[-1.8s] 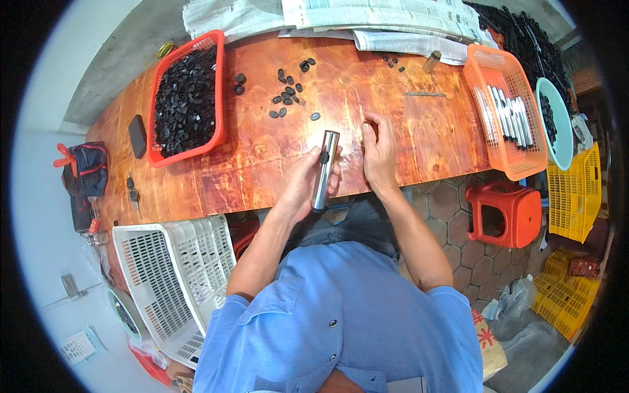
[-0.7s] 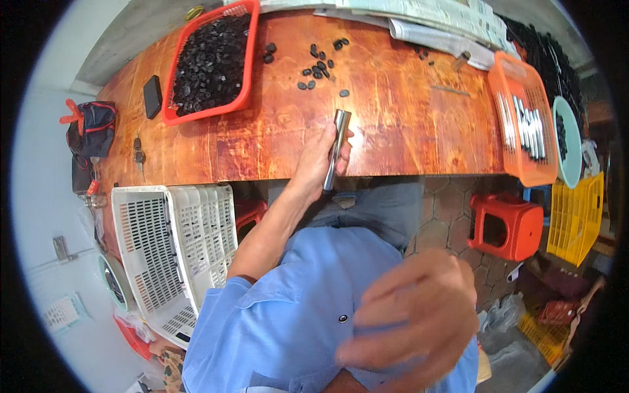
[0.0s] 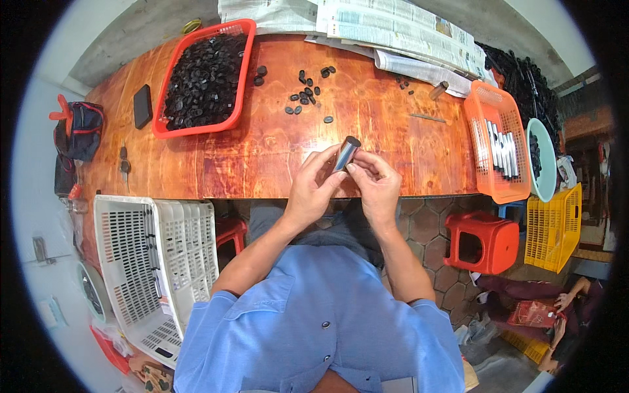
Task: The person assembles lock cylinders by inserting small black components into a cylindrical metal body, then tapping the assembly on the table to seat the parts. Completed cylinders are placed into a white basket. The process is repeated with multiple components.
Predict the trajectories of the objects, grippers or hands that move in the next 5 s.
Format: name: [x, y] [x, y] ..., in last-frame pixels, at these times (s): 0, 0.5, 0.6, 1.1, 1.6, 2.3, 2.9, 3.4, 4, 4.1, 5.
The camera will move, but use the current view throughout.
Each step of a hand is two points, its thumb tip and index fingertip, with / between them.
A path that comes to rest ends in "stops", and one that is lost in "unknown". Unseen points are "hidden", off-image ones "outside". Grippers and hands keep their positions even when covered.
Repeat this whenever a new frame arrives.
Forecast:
cylindrical metal body: [343, 160] [305, 163] [298, 163] [302, 164] [303, 164] [302, 165] [320, 162] [327, 168] [329, 170] [329, 170] [324, 184]
small black oval component: [309, 82] [309, 82] [309, 82] [309, 82] [317, 89] [340, 107] [356, 121] [361, 128] [359, 129] [347, 137] [329, 168]
left hand: [340, 172]/[338, 145] [303, 154]/[312, 148] [295, 154]/[304, 150] [299, 157]/[307, 147] [300, 157]/[308, 146] [298, 158]/[306, 147] [314, 152]/[325, 144] [321, 159]/[331, 147] [323, 160]/[334, 149] [324, 160]/[334, 149] [326, 167]/[336, 166]
right hand: [350, 165]/[353, 152] [349, 150]/[348, 142] [340, 139]/[338, 131] [322, 82]/[316, 77] [324, 81]/[318, 77] [358, 116]/[358, 114] [361, 125]/[358, 114] [365, 133]/[364, 123] [364, 132]/[369, 124] [355, 143]/[358, 133] [338, 174]/[337, 160]

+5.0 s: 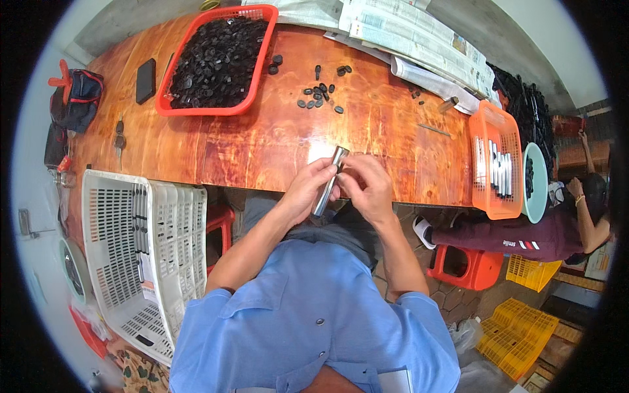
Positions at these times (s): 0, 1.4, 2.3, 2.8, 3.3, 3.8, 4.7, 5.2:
cylindrical metal body: [329, 182] [342, 199] [341, 204] [342, 202] [339, 206] [339, 207] [343, 205] [346, 204]
left hand: [333, 165]/[343, 165] [349, 184]/[357, 197] [355, 186]/[357, 204] [354, 186]/[360, 199] [353, 187]/[358, 205] [355, 187]/[360, 204] [354, 189]/[358, 203] [352, 195]/[355, 208]
right hand: [345, 174]/[346, 159] [359, 173]/[357, 165] [360, 179]/[360, 170] [363, 175]/[363, 165] [358, 181]/[360, 172] [360, 182]/[361, 173] [363, 180]/[363, 172] [368, 179]/[368, 170]

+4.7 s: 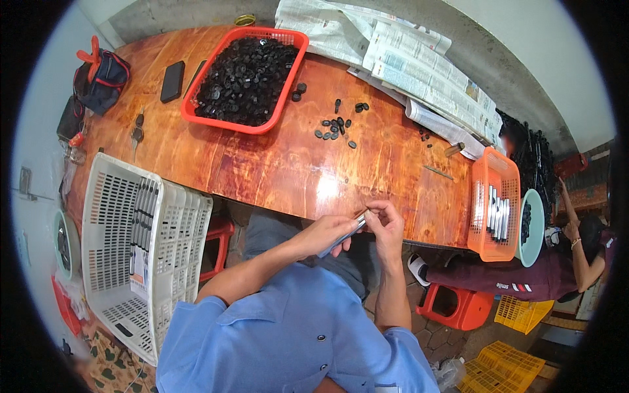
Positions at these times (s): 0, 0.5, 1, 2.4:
cylindrical metal body: [344, 234] [347, 234] [361, 205] [370, 212]
left hand: [356, 221]/[358, 234] [354, 225]/[355, 239] [366, 216]/[367, 200] [375, 220]/[379, 206]
right hand: [366, 213]/[367, 206] [371, 213]/[372, 204] [389, 203]/[385, 195] [393, 221]/[396, 213]

